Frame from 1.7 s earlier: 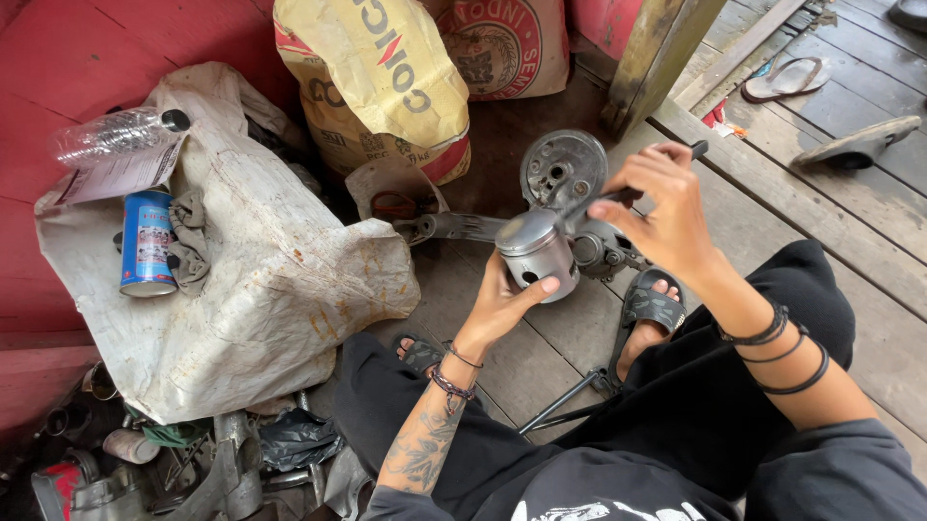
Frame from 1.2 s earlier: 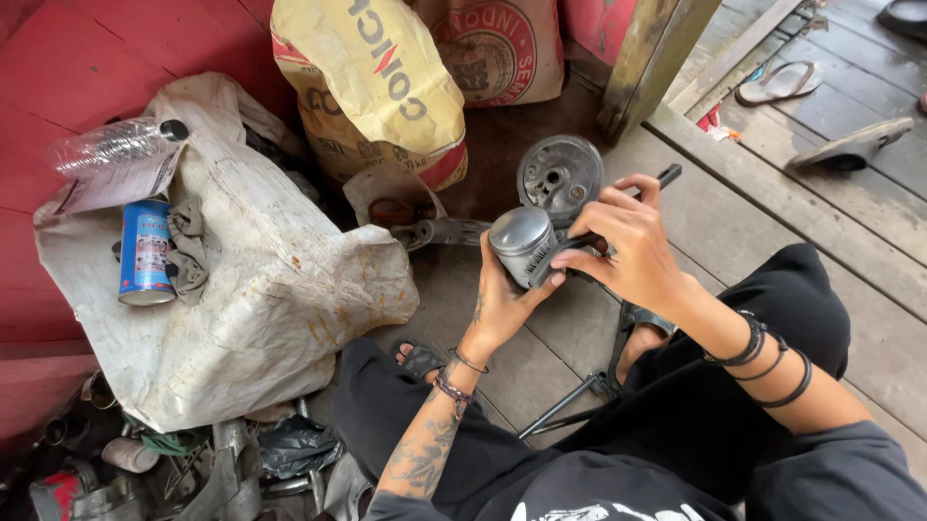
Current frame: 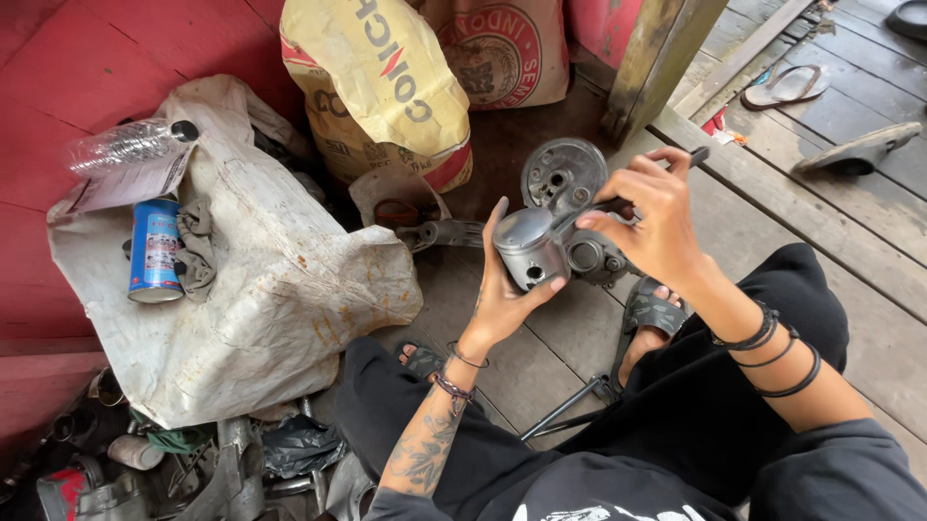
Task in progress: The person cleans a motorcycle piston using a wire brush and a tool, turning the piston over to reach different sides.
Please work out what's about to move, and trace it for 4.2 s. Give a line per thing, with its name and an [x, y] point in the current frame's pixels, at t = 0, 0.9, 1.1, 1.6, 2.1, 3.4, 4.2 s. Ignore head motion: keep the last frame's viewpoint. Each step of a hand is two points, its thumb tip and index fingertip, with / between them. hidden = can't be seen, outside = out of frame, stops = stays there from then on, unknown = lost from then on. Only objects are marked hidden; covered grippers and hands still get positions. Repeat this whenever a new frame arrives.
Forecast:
silver motorcycle piston: [532, 249] [533, 267] [531, 251] [522, 265] [536, 253] [519, 264] [523, 263]
black-handled wire brush: [626, 198] [644, 172] [638, 169] [611, 210] [621, 216] [615, 218] [638, 200]
left hand: [565, 281]/[500, 198] [508, 275]/[535, 218] [520, 255]/[509, 223] [537, 295]/[549, 243] [554, 277]/[525, 225] [495, 270]/[507, 235] [520, 262]/[491, 229]
right hand: [572, 225]/[599, 208] [653, 155]/[620, 188] [650, 166]/[628, 187] [577, 217]/[575, 206] [560, 248]/[573, 236] [563, 246]/[575, 234] [577, 235]/[589, 219]

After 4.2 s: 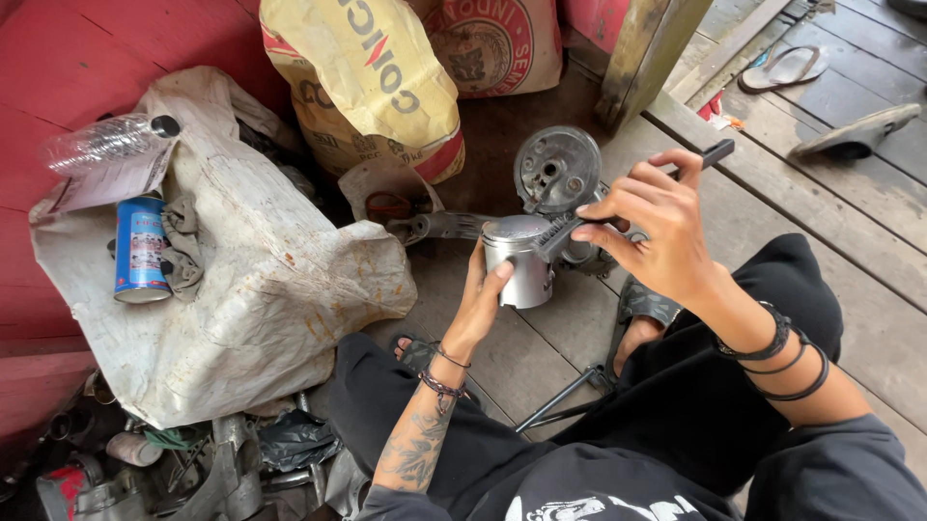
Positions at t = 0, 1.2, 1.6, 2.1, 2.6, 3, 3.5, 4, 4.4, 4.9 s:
silver motorcycle piston: [519, 260] [514, 249] [509, 243] [510, 244] [510, 242] [506, 239] [500, 237] [508, 241] [513, 247] [507, 249]
black-handled wire brush: [634, 198] [615, 194] [603, 209] [608, 206] [610, 198] [595, 225] [588, 230] [596, 217] [614, 202] [605, 205]
left hand: [515, 259]/[487, 225] [503, 260]/[481, 228] [557, 278]/[455, 194] [560, 275]/[463, 192] [560, 276]/[466, 193] [552, 265]/[451, 196] [547, 259]/[441, 197] [551, 273]/[470, 193] [551, 282]/[485, 194] [544, 285]/[488, 192]
right hand: [571, 234]/[585, 218] [566, 212]/[578, 200] [548, 235]/[562, 221] [556, 235]/[568, 218] [554, 230]/[568, 211] [532, 262]/[547, 243] [524, 263]/[539, 248] [538, 248]/[553, 230] [560, 228]/[574, 214] [554, 230]/[568, 217]

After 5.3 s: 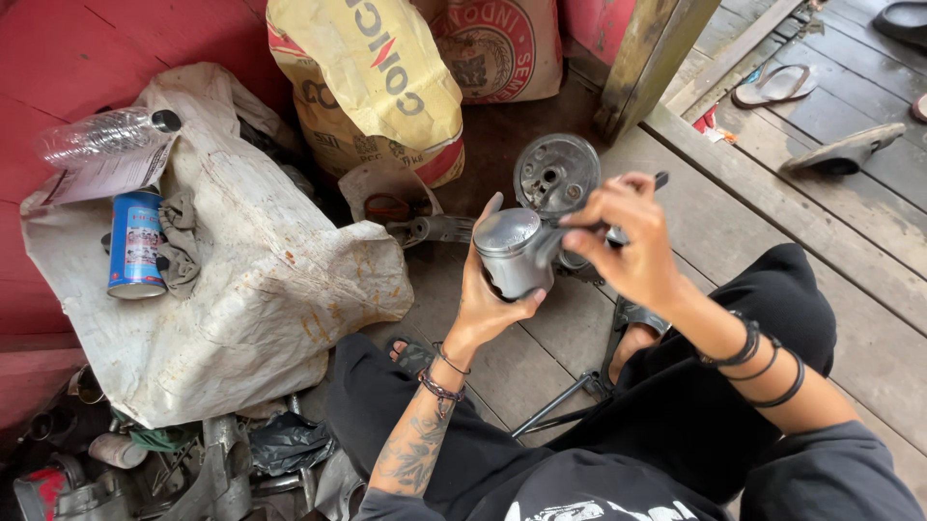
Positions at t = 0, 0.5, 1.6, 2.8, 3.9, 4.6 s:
black-handled wire brush: [598, 217] [608, 201] [601, 215] [614, 193] [590, 206] [579, 234]
left hand: [548, 295]/[496, 194] [551, 293]/[496, 190] [553, 285]/[494, 194] [544, 266]/[517, 212] [538, 280]/[515, 236] [540, 280]/[514, 237]
right hand: [558, 239]/[565, 229] [571, 216]/[574, 205] [549, 254]/[559, 233] [566, 206]/[580, 195] [546, 232]/[567, 210] [531, 281]/[556, 247]

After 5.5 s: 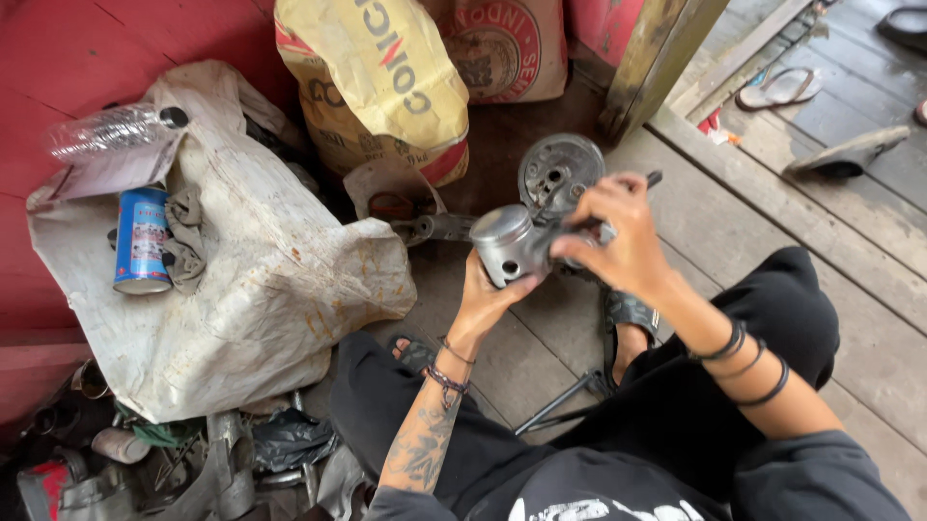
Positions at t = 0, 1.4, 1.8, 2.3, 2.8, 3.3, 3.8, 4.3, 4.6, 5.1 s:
left hand: [543, 283]/[518, 239] [547, 274]/[499, 221] [550, 269]/[501, 227] [551, 267]/[488, 230] [552, 269]/[489, 230] [551, 271]/[485, 227] [554, 262]/[480, 226] [551, 263]/[478, 227] [551, 261]/[478, 226] [542, 256]/[475, 224]
right hand: [544, 254]/[571, 226] [546, 246]/[576, 220] [535, 257]/[565, 226] [526, 274]/[557, 244] [529, 267]/[559, 236] [544, 244]/[577, 218] [541, 243]/[578, 217] [531, 247]/[564, 221] [537, 243]/[571, 218] [520, 263]/[554, 233]

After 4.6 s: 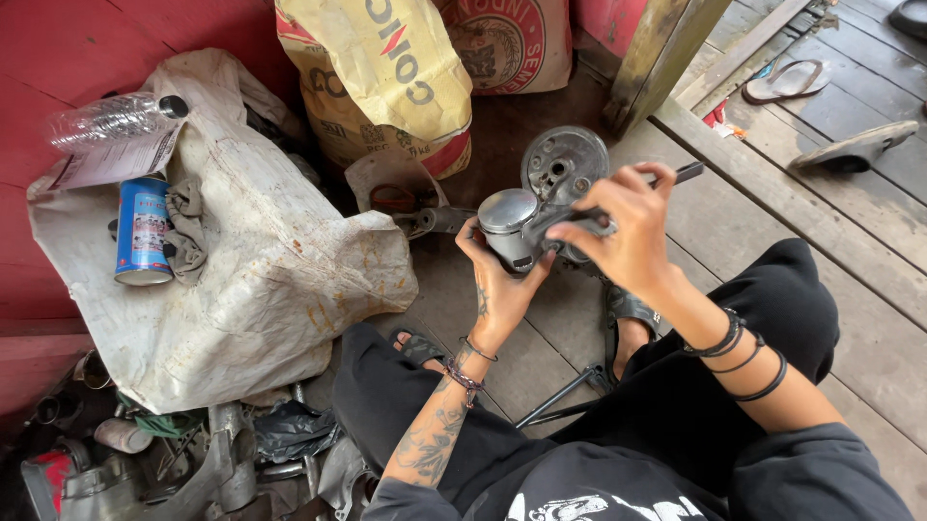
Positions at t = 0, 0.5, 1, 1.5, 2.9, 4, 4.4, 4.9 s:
silver motorcycle piston: [511, 230] [507, 227] [510, 227] [508, 230] [519, 237] [511, 231] [511, 229] [536, 237]
black-handled wire brush: [610, 205] [596, 216] [594, 218] [611, 198] [603, 208] [604, 205] [595, 214] [612, 204]
left hand: [557, 254]/[484, 217] [548, 248]/[480, 216] [556, 251]/[484, 217] [558, 257]/[482, 218] [560, 271]/[502, 217] [548, 254]/[481, 217] [535, 242]/[477, 216] [541, 270]/[516, 228]
right hand: [544, 235]/[578, 210] [526, 255]/[560, 225] [533, 256]/[566, 227] [553, 227]/[584, 200] [545, 243]/[573, 215] [543, 235]/[577, 210] [525, 245]/[561, 222] [542, 242]/[576, 218]

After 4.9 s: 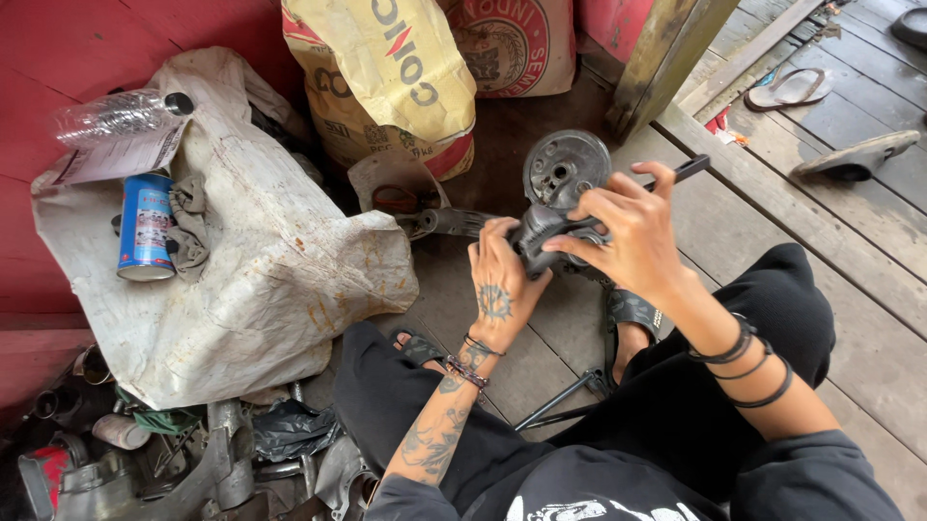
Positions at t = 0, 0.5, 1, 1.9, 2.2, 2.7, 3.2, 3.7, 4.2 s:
silver motorcycle piston: [537, 239] [539, 241] [544, 246] [542, 253] [542, 259] [523, 257] [524, 263] [527, 265] [539, 267]
black-handled wire brush: [613, 207] [626, 206] [631, 211] [619, 204] [645, 187] [654, 161] [659, 180] [738, 210] [662, 209]
left hand: [542, 272]/[518, 230] [538, 271]/[520, 233] [536, 263]/[529, 236] [545, 273]/[528, 215] [550, 285]/[528, 219] [549, 274]/[507, 219] [547, 270]/[527, 230] [489, 234]/[546, 236] [512, 248]/[533, 230]
right hand: [543, 244]/[577, 220] [561, 252]/[596, 229] [565, 256]/[602, 231] [569, 233]/[598, 211] [583, 209]/[617, 189] [683, 170]/[665, 162] [672, 190]/[649, 175] [731, 242]/[713, 209] [643, 220]/[622, 220]

